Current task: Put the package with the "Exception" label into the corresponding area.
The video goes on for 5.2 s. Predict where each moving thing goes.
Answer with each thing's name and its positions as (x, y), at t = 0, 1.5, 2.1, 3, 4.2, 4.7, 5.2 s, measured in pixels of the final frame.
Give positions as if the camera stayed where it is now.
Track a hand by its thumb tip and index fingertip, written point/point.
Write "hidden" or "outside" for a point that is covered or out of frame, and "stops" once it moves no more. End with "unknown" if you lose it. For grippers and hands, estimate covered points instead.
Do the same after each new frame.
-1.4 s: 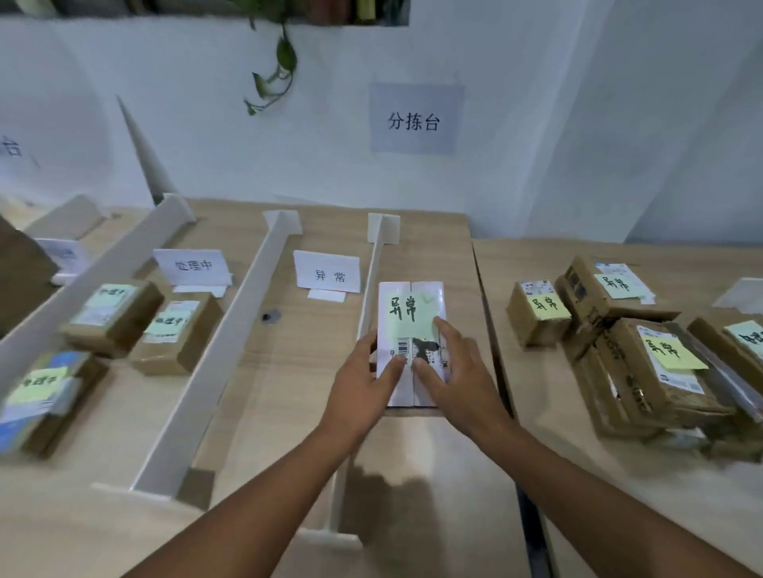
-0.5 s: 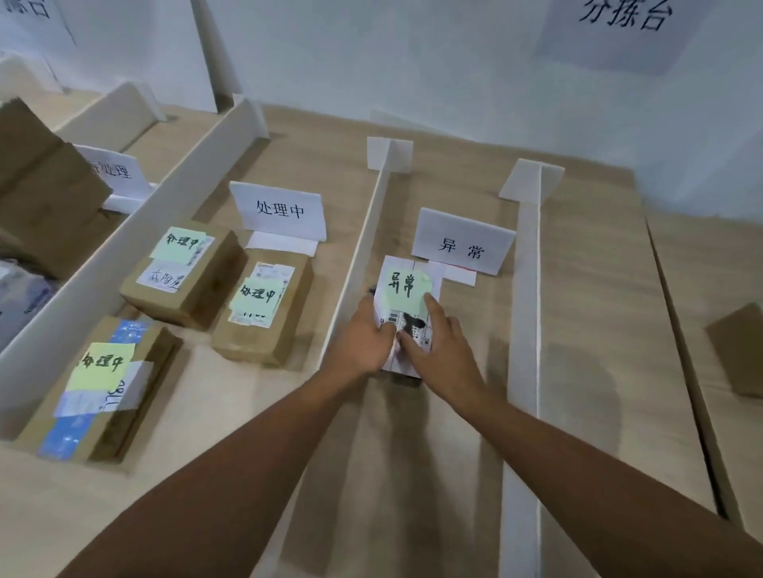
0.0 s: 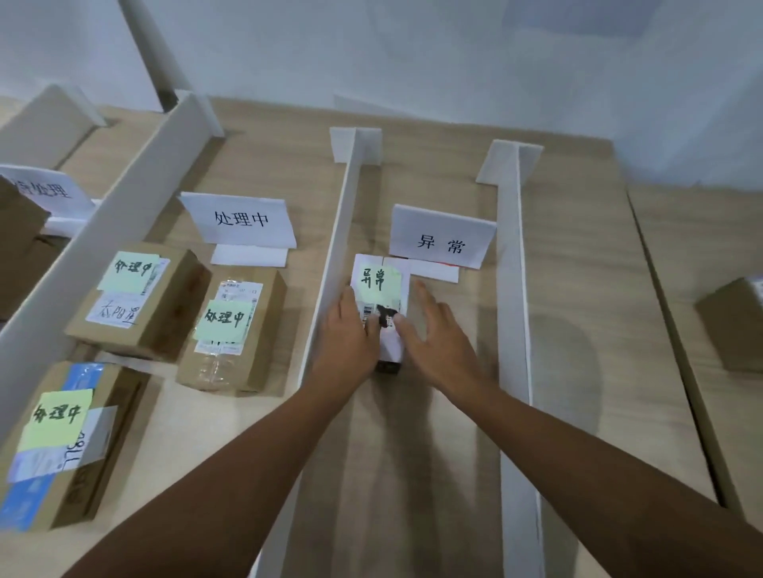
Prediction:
worn brown box with yellow Exception note: hidden outside outside (455, 309) hidden (457, 322) (457, 322)
narrow box with yellow Exception note and handwriting: outside outside outside outside outside outside (381, 437)
left hand: (370, 316)/(357, 295) outside outside (451, 334)/(428, 288) outside outside (383, 494)/(376, 412)
right hand: (399, 316)/(418, 278) outside outside (462, 339)/(467, 315) outside outside (391, 495)/(404, 410)

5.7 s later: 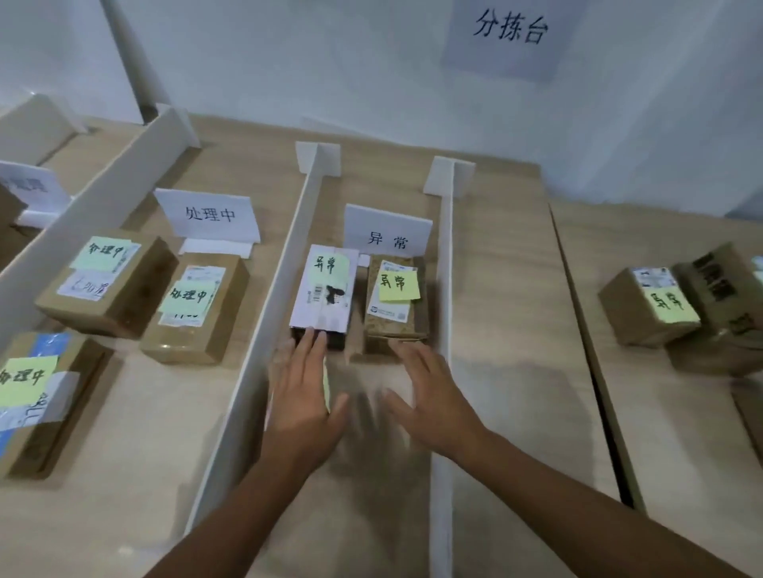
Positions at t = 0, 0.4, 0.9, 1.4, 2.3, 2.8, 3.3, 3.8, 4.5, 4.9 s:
small box with green Processing note: outside outside outside outside (117, 372) (118, 318) (181, 282) stops
left hand: (345, 389)/(321, 336) (705, 397)/(660, 338) outside outside (79, 442)/(45, 365) (87, 346)/(74, 305) (156, 295)/(156, 265) (239, 294)/(244, 249) outside outside
right hand: (384, 388)/(392, 340) outside outside outside (119, 402)/(140, 325) (102, 337)/(125, 287) (172, 290)/(195, 261) (270, 303)/(305, 266) outside outside

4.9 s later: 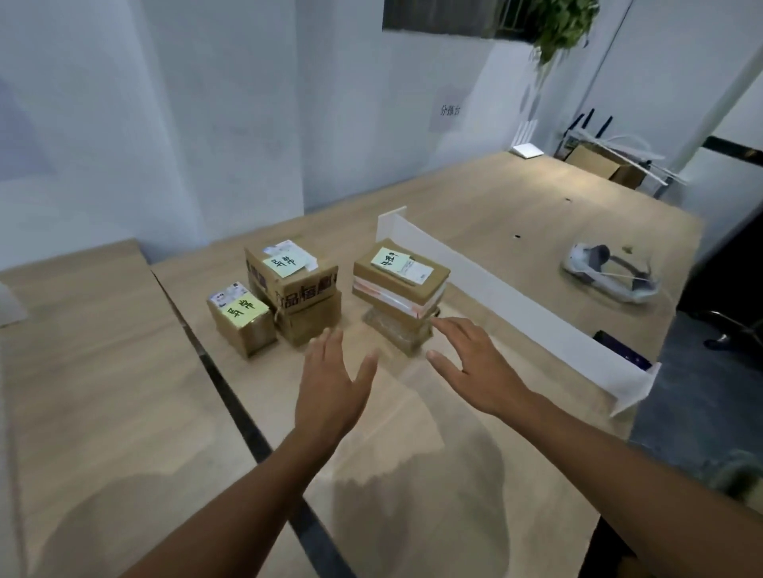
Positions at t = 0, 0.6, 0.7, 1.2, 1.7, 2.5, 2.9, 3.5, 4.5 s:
large flat box with green Processing note: (401, 277) (400, 277) (398, 277) (367, 271) outside hidden hidden outside hidden
left hand: (372, 351)/(336, 324) (415, 276)/(393, 270) (416, 280)/(391, 270) (386, 284)/(343, 264) unknown
right hand: (431, 351)/(432, 320) (430, 266)/(426, 249) (425, 276)/(420, 258) (404, 286)/(396, 237) outside unknown

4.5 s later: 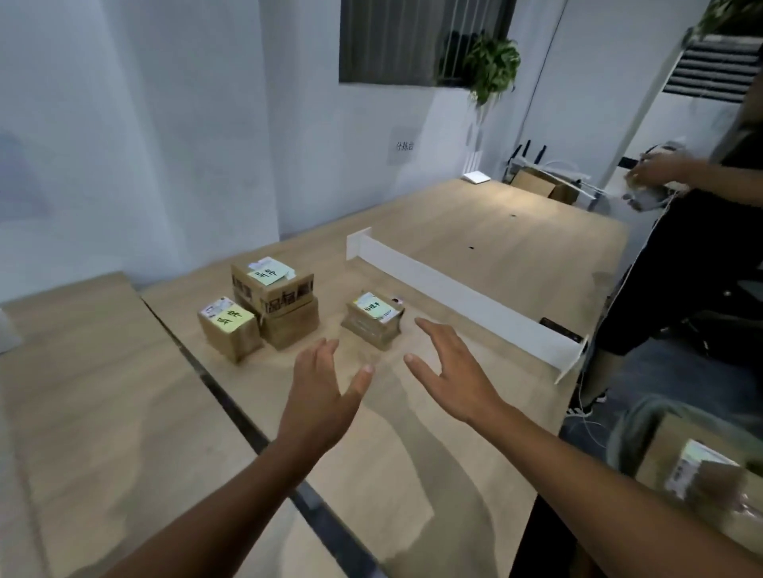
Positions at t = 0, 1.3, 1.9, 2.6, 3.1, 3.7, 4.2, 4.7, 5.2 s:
medium box with green Processing note: (373, 318) (362, 307) outside hidden outside hidden hidden hidden hidden
left hand: (367, 363)/(334, 336) (373, 308)/(348, 300) outside unknown
right hand: (408, 354)/(415, 318) (373, 310)/(373, 281) outside unknown

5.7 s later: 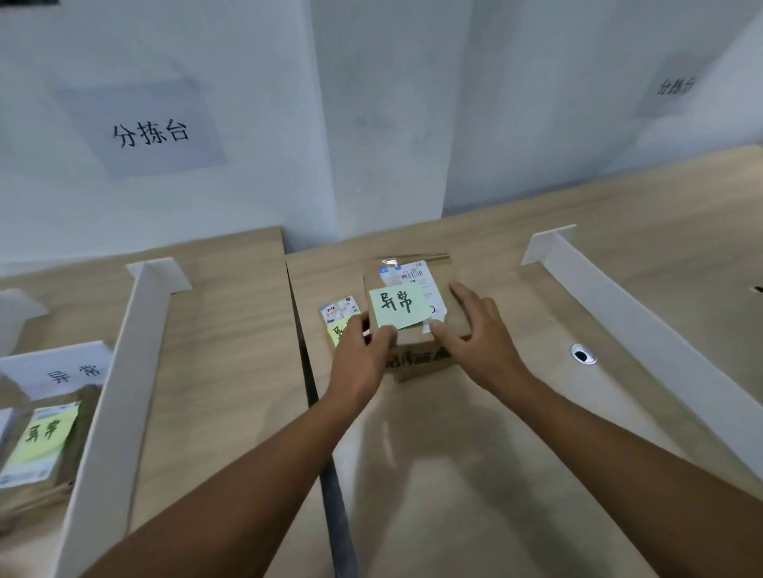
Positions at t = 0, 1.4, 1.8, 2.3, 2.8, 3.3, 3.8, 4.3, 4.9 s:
printed brown box with green Exception note: (411, 307) hidden outside outside outside outside stops

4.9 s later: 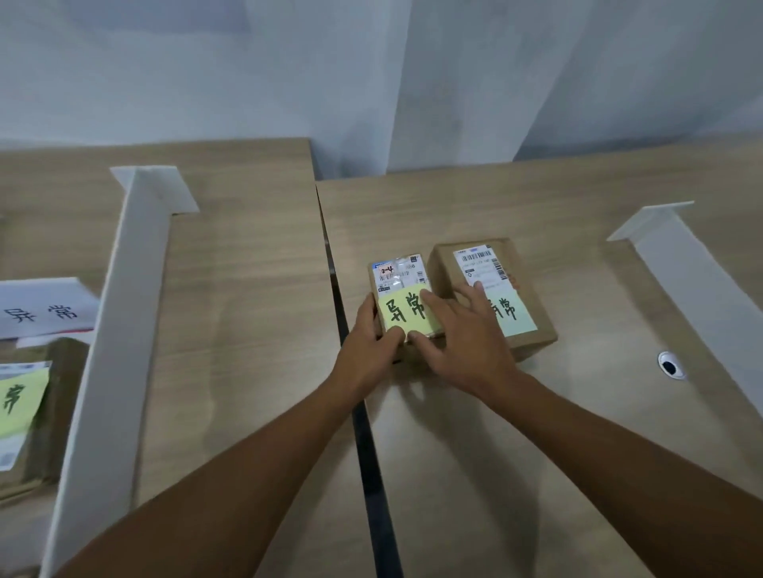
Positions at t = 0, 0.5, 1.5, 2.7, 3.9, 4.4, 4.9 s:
small box with yellow Exception note: (403, 304) (101, 401) outside hidden outside outside hidden
plain brown box with green Exception note: (494, 296) (494, 296) (494, 296) (494, 296) (458, 283) hidden hidden
left hand: (396, 333)/(387, 289) (34, 564)/outside outside (505, 338)/(443, 262) (479, 353)/(445, 219) unknown
right hand: (413, 331)/(426, 292) (116, 532)/(111, 399) outside (590, 350)/(610, 280) (523, 346)/(535, 246) unknown

